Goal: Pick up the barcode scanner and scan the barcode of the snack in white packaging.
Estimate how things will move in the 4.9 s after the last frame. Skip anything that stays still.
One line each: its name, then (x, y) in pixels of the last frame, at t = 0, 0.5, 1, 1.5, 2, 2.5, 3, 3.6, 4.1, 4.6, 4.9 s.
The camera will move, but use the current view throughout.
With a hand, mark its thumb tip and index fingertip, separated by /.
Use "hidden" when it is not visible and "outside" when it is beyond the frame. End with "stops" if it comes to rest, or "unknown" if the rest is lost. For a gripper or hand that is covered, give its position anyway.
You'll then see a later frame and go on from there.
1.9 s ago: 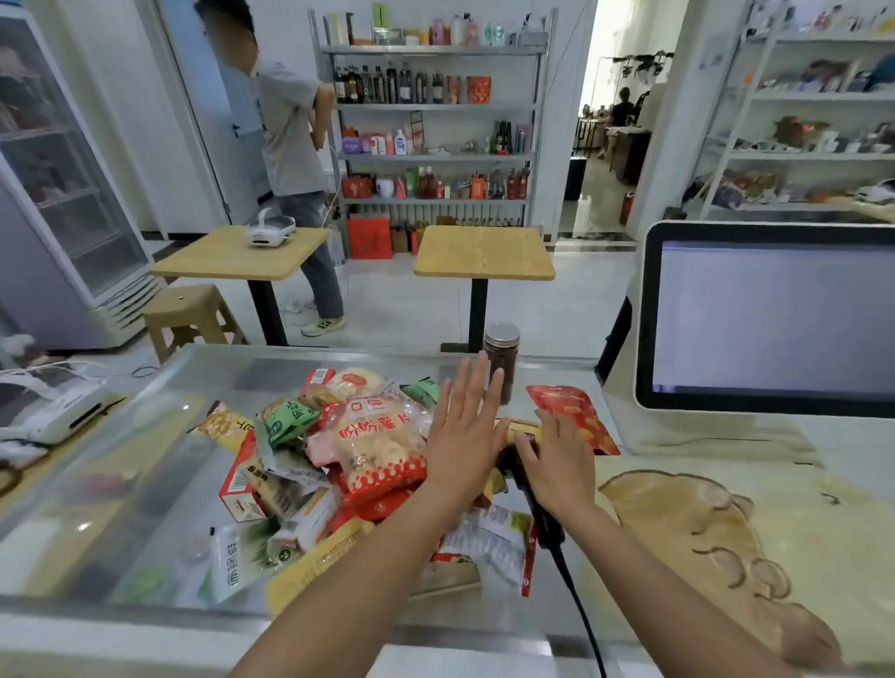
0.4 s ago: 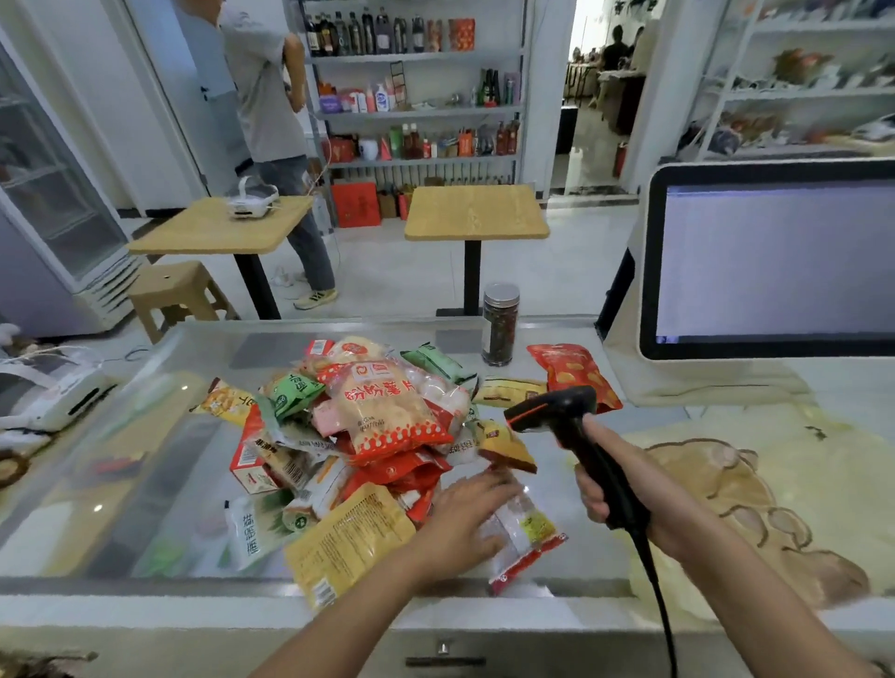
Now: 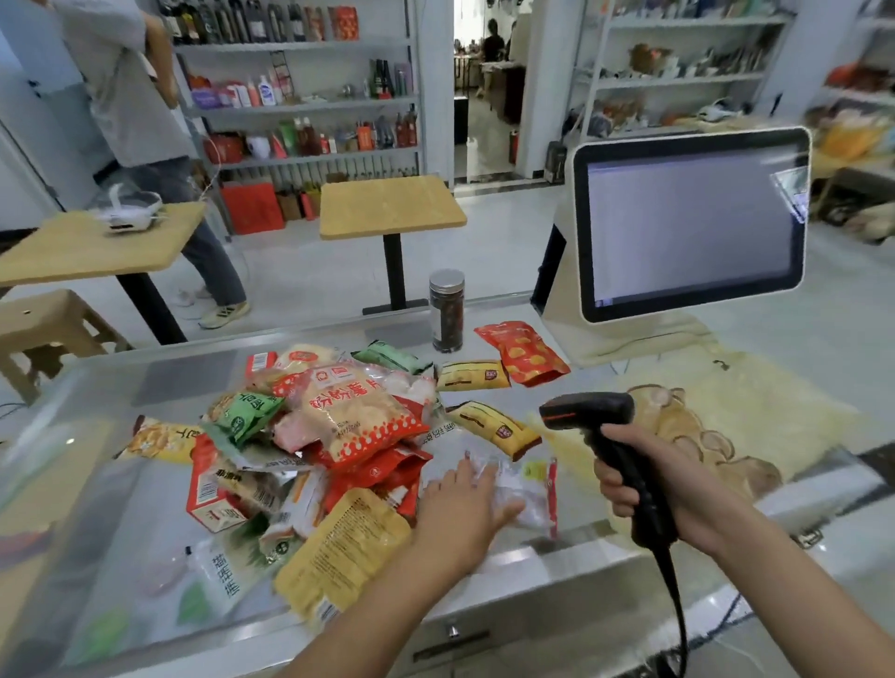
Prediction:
black barcode scanner: (624, 456) (623, 454) (592, 443) (585, 457) (566, 470) (589, 448) (595, 441) (605, 429) (584, 414) (580, 398) (579, 392)
white snack packet with red edges: (520, 493) (523, 527) (501, 446) (510, 469) (507, 502) (476, 428) (474, 419) (482, 388) (456, 385) (457, 374) (454, 373)
left hand: (520, 499)/(490, 455) (521, 518)/(493, 480) (495, 441)/(502, 436) (514, 463)/(515, 455) (489, 467)/(494, 498) (464, 421)/(471, 445) (461, 410)/(471, 430) (468, 383)/(472, 387) (446, 344)/(471, 352) (436, 332)/(448, 314) (433, 332)/(441, 316)
right hand: (589, 437)/(585, 443) (591, 420)/(575, 444) (562, 410)/(551, 438) (554, 414)/(539, 445) (534, 427)/(532, 455) (569, 391)/(546, 458) (566, 384)/(560, 459) (584, 370)/(558, 444) (561, 350)/(542, 429) (565, 331)/(537, 414) (561, 328)/(540, 412)

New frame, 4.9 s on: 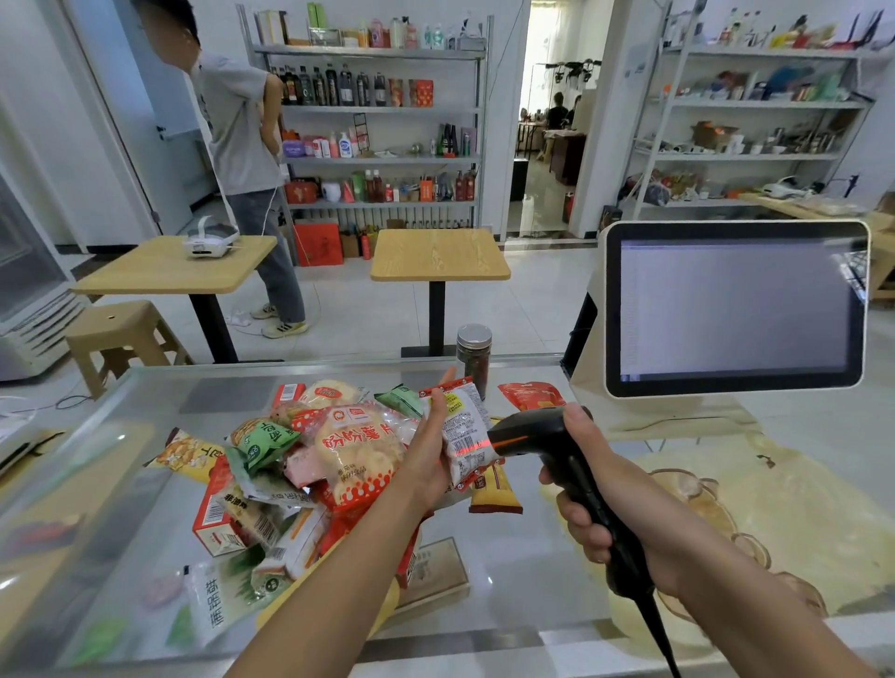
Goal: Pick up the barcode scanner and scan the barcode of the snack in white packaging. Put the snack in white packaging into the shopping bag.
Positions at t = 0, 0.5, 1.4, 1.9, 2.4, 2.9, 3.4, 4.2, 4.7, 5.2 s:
black barcode scanner: (578, 475) (586, 471) (556, 511) (485, 557) (478, 568) (500, 572) stops
white snack packet with red edges: (464, 431) (466, 430) (454, 429) (454, 433) (452, 442) (473, 453) (535, 492) (502, 471) (520, 482) (471, 500)
yellow plastic shopping bag: (755, 524) (755, 524) (755, 524) (755, 524) (755, 524) (755, 524) (772, 541) (894, 542) (854, 529) (741, 489)
left hand: (446, 389)/(459, 372) (452, 391)/(468, 381) (431, 391)/(453, 399) (415, 399)/(457, 404) (408, 405)/(453, 411) (437, 413)/(475, 419) (503, 439)/(543, 456) (474, 431)/(528, 438) (522, 428)/(556, 445) (462, 448)/(495, 465)
right hand: (559, 408)/(535, 490) (569, 400)/(535, 480) (538, 452)/(522, 510) (455, 516)/(459, 545) (457, 518)/(462, 564) (534, 513)/(557, 523) (627, 495)/(609, 512) (728, 498)/(652, 483) (626, 476)/(645, 509) (723, 498)/(731, 490)

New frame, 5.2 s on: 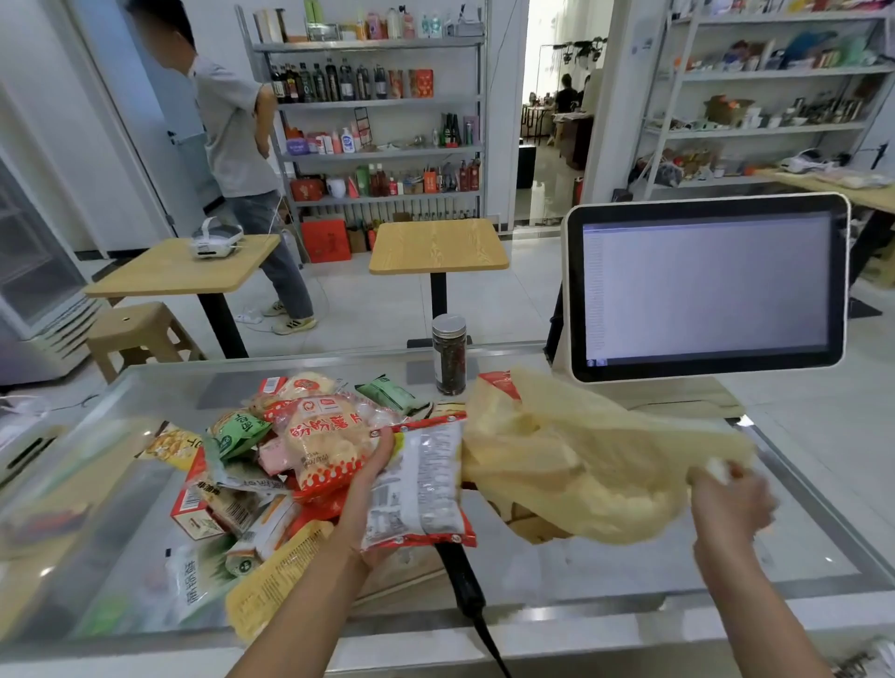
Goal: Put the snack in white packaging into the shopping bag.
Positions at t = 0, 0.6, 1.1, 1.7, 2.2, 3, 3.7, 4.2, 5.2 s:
white snack packet with red edges: (418, 484) (432, 471) (470, 439) (503, 443) (539, 444) (556, 423) (553, 515) (594, 483) (518, 393)
yellow plastic shopping bag: (587, 461) (572, 501) (591, 568) (643, 542) (665, 531) (640, 507) (601, 505) (600, 495) (615, 513)
left hand: (407, 433)/(447, 449) (411, 415)/(453, 434) (485, 372)/(498, 354) (515, 397)/(526, 429) (544, 372)/(537, 385) (578, 368)/(550, 411) (554, 456)/(531, 508) (559, 462)/(545, 492) (563, 437)/(547, 412)
right hand: (683, 480)/(695, 472) (632, 450)/(607, 441) (591, 447)/(582, 446) (722, 382)/(744, 366) (583, 544)/(589, 464) (629, 529)/(608, 455) (629, 444)/(627, 463) (576, 503)/(612, 432) (620, 504)/(658, 487)

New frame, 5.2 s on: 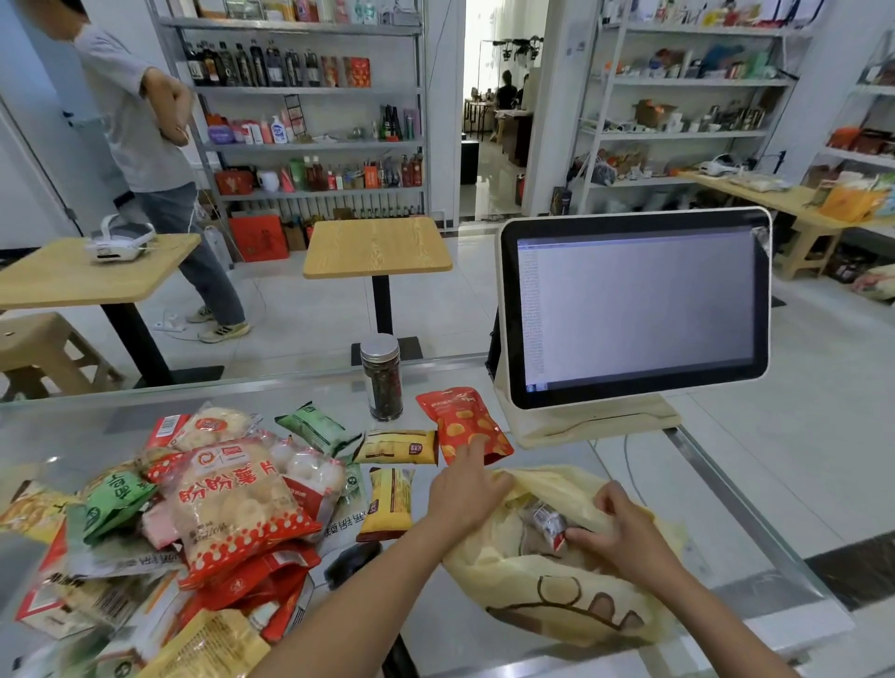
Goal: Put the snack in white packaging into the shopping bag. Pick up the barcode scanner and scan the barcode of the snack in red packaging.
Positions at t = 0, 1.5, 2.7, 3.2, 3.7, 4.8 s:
black barcode scanner: (355, 566) (355, 566) (355, 566) (355, 566) (355, 566) (498, 626)
yellow plastic shopping bag: (559, 559) (473, 473) (498, 454) (497, 445) (489, 442) (489, 442)
red snack pouch: (464, 422) (389, 359) (384, 466) (350, 454) (337, 485) (390, 611)
left hand: (505, 470)/(488, 440) (357, 361)/(380, 347) (318, 492)/(348, 478) (262, 500)/(314, 476) (241, 532)/(304, 506) (401, 649)/(410, 655)
right hand: (565, 538)/(603, 517) (470, 429)/(490, 402) (460, 437)/(468, 421) (452, 476)/(458, 414) (452, 497)/(455, 501) (495, 572)/(500, 566)

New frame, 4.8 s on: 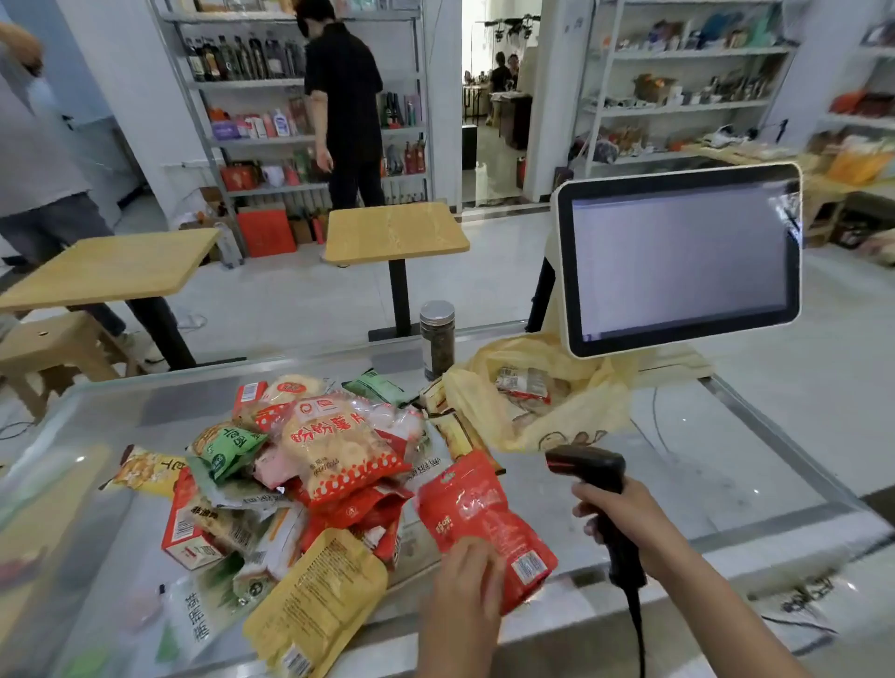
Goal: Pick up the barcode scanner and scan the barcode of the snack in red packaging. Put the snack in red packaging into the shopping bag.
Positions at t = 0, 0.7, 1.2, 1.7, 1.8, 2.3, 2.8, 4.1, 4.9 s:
black barcode scanner: (607, 506) (697, 503) (733, 460) (716, 459) (714, 459) (686, 470) (599, 514) (583, 502) (585, 507)
yellow plastic shopping bag: (538, 394) (538, 394) (538, 394) (538, 394) (538, 394) (538, 394) (538, 394) (544, 389) (560, 396)
red snack pouch: (485, 527) (521, 511) (452, 465) (454, 463) (454, 463) (455, 464) (457, 464) (532, 378) (549, 402)
left hand: (501, 554)/(506, 562) (550, 535)/(515, 514) (488, 492)/(442, 470) (485, 487)/(440, 466) (484, 486)/(439, 468) (487, 488)/(439, 467) (486, 486)/(439, 467) (509, 422)/(498, 418) (498, 518)/(488, 465)
right hand: (571, 492)/(574, 489) (642, 441)/(639, 503) (655, 393)/(642, 465) (636, 393)/(649, 468) (636, 394)/(649, 467) (616, 421)/(624, 483) (548, 469)/(573, 516) (557, 370)/(550, 378) (552, 481)/(566, 496)

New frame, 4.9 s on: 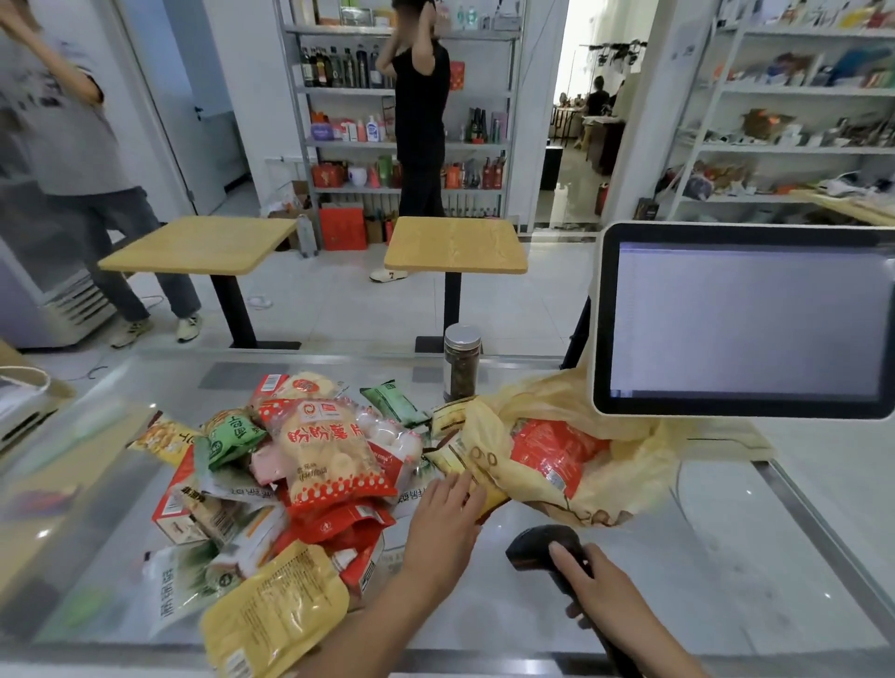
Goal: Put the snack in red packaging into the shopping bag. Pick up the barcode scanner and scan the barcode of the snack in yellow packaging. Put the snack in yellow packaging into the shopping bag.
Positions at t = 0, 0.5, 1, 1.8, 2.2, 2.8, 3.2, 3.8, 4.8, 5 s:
black barcode scanner: (576, 584) (604, 606) (609, 592) (618, 535) (593, 545) (561, 585) (561, 585) (561, 585) (575, 589) (586, 588)
small yellow snack packet with brown ends: (467, 472) (480, 522) (474, 529) (472, 521) (472, 518) (499, 493) (569, 457) (533, 427) stops
pale green and white flat sachet: (413, 489) (413, 489) (413, 489) (413, 489) (413, 489) (413, 489) (413, 489) (413, 489) (467, 478) (463, 544)
left hand: (482, 568)/(483, 509) (484, 557)/(465, 526) (475, 560)/(439, 505) (465, 537)/(439, 502) (466, 534)/(440, 504) (490, 514)/(465, 473) (524, 443)/(506, 439) (497, 437)/(482, 401) (446, 492)/(452, 444) (427, 497)/(437, 466)
right hand: (544, 546)/(559, 565) (566, 551)/(573, 609) (568, 524)/(570, 600) (568, 456)/(572, 540) (547, 480)/(552, 551) (543, 508)/(566, 527) (591, 449)/(592, 460) (549, 406)/(572, 415) (535, 573)/(542, 576) (547, 572)/(552, 574)

